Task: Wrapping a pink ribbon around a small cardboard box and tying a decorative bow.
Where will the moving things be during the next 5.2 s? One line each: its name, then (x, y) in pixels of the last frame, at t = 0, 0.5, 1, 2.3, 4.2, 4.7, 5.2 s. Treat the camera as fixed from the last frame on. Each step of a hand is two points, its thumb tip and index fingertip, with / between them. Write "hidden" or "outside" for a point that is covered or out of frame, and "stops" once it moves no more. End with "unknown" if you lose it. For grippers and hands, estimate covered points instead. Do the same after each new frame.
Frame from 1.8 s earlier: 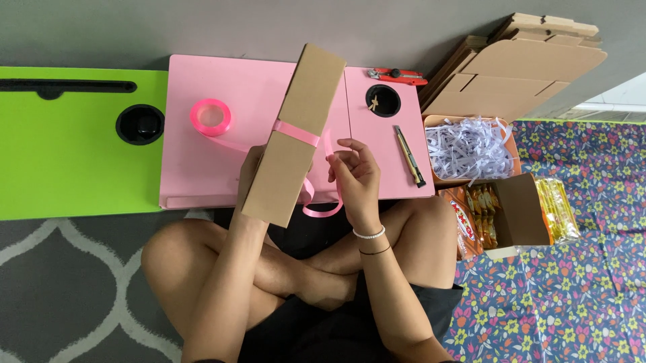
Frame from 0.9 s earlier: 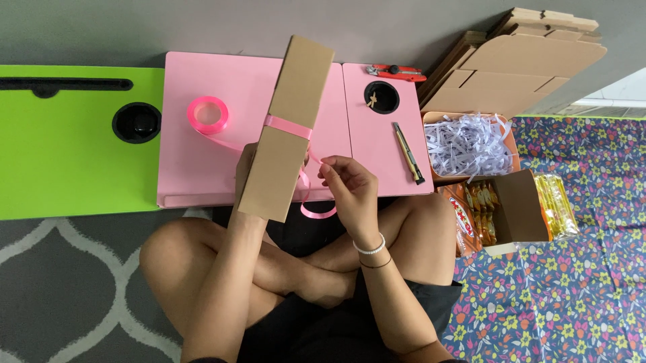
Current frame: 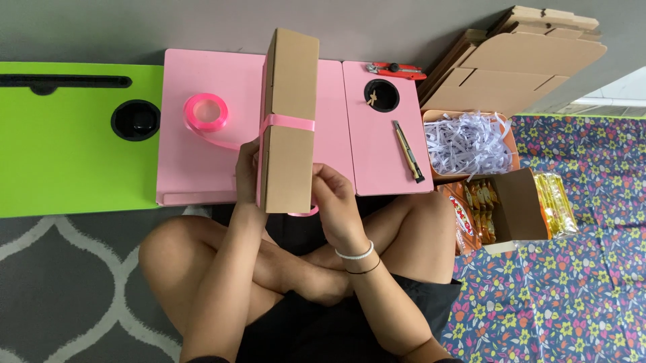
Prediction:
small cardboard box: (289, 122) (292, 123) (286, 123) (292, 124) (300, 136) (303, 139) (310, 143)
pink ribbon strand: (311, 176) (312, 174) (307, 177) (311, 175) (381, 146) (348, 137) (305, 110)
left hand: (255, 148)/(268, 143) (265, 144)/(280, 141) (259, 145)/(272, 143) (263, 144)/(279, 143) (283, 137)/(273, 141) (291, 141)/(263, 137) (324, 138)/(303, 118)
right hand: (305, 176)/(296, 177) (306, 173)/(309, 157) (308, 174)/(297, 169) (309, 169)/(311, 153) (623, 86)/(627, 89) outside (233, 14)/(247, 18)

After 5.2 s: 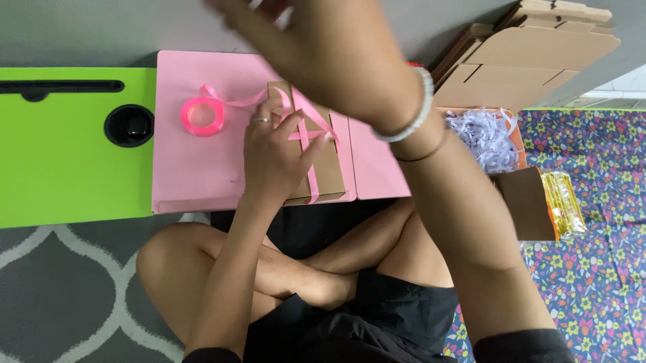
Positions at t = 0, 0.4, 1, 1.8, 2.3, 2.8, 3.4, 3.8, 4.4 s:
pink ribbon strand: (305, 109) (301, 122) (297, 132) (304, 126) (297, 129) (287, 114) (311, 96) (315, 81) (310, 82)
left hand: (326, 137)/(303, 116) (295, 116)/(271, 94) (261, 115)/(259, 122) (300, 137)/(275, 126) (259, 140)/(251, 145) (266, 123)/(263, 127) (307, 114)/(305, 92) (301, 101)/(307, 92) (269, 103)/(274, 87)
right hand: (224, 8)/(240, 12) (221, 117)/(208, 96) (348, 158)/(337, 139) (348, 143)/(343, 126) (332, 132)/(327, 121) (309, 122)/(301, 106) (332, 109)/(328, 90) (335, 96)/(331, 87) (349, 78)/(349, 65)

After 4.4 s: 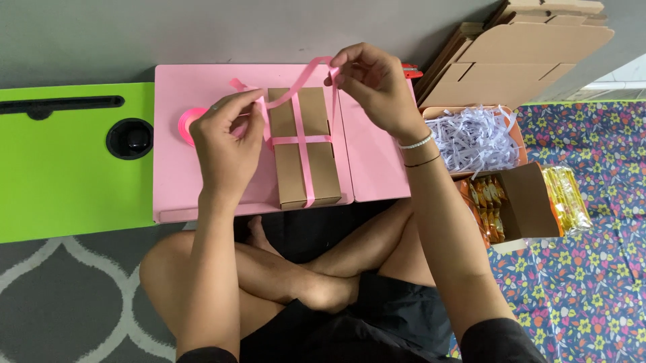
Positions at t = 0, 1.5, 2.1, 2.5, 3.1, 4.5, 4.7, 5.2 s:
pink ribbon strand: (298, 86) (302, 94) (294, 87) (304, 104) (302, 86) (286, 84) (284, 80) (282, 80)
left hand: (258, 108)/(262, 92) (303, 102)/(299, 94) (275, 86)/(269, 65) (252, 88)/(247, 66) (285, 88)/(283, 66) (277, 79)/(261, 72) (275, 77)/(256, 72) (274, 77)/(254, 75)
right hand: (337, 80)/(334, 67) (311, 115)/(311, 88) (329, 97)/(325, 93) (331, 65)/(330, 49) (316, 53)/(312, 40) (304, 96)/(295, 58) (298, 93)/(286, 69) (299, 92)/(290, 68)

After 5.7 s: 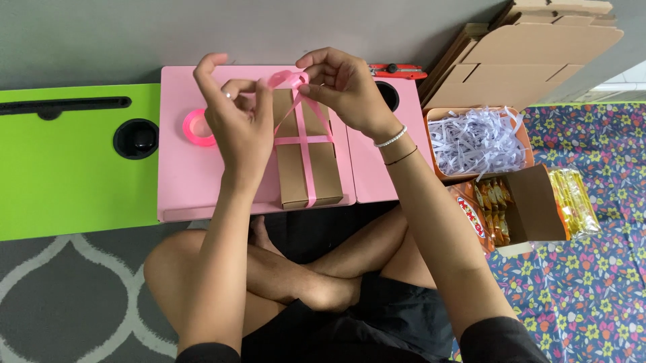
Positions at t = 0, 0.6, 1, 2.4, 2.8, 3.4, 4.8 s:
pink ribbon strand: (290, 83) (292, 86) (294, 96) (294, 103) (295, 108) (298, 115) (305, 111)
left hand: (263, 83)/(229, 60) (295, 104)/(271, 82) (283, 104)/(279, 102) (299, 134)/(286, 106) (310, 135)/(306, 127) (312, 149)/(301, 118) unknown
right hand: (303, 90)/(298, 67) (302, 97)/(299, 76) (303, 99)/(299, 81) (301, 101)/(299, 84) (302, 104)/(298, 87) (306, 105)/(301, 88) (309, 107)/(311, 95)

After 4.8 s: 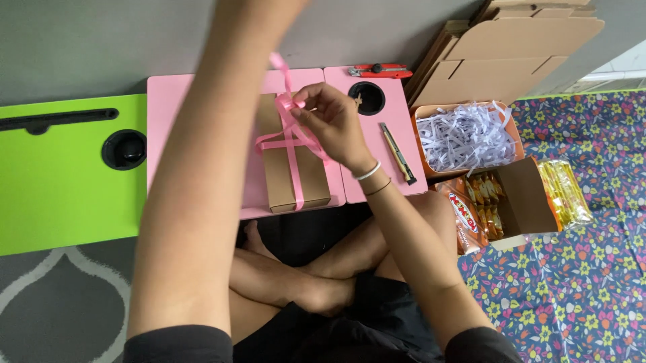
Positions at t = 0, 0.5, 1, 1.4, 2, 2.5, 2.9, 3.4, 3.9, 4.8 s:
pink ribbon strand: (289, 116) (288, 122) (287, 121) (296, 110) (294, 123) (284, 132) (279, 118) (282, 141) (290, 140) (294, 137)
right hand: (292, 112)/(294, 100) (290, 122)/(297, 111) (292, 119)/(300, 107) (302, 117)/(308, 106) (295, 115)/(300, 103) (296, 112)/(300, 94) (305, 105)/(299, 88) (330, 123)/(329, 117) (323, 149)/(331, 138) (327, 129)/(323, 122)

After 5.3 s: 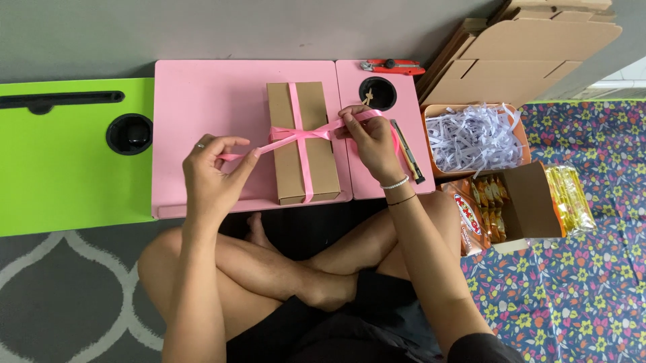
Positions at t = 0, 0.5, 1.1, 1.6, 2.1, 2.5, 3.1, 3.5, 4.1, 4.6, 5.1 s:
left hand: (257, 151)/(247, 146) (243, 148)/(239, 153) (283, 142)/(279, 121) (267, 143)/(268, 145) (254, 115)/(262, 121) (274, 116)/(282, 119) (283, 131)/(294, 125) (243, 108)/(236, 123) (277, 136)/(275, 135) (259, 137)/(263, 140) (263, 137)/(263, 143)
right hand: (346, 113)/(338, 114) (349, 120)/(344, 121) (335, 133)/(325, 107) (338, 135)/(337, 131) (341, 123)/(340, 132) (314, 112)/(307, 119) (316, 126)/(309, 119) (312, 123)/(311, 119) (319, 134)/(312, 110) (329, 119)/(323, 123) (325, 127)/(322, 128)

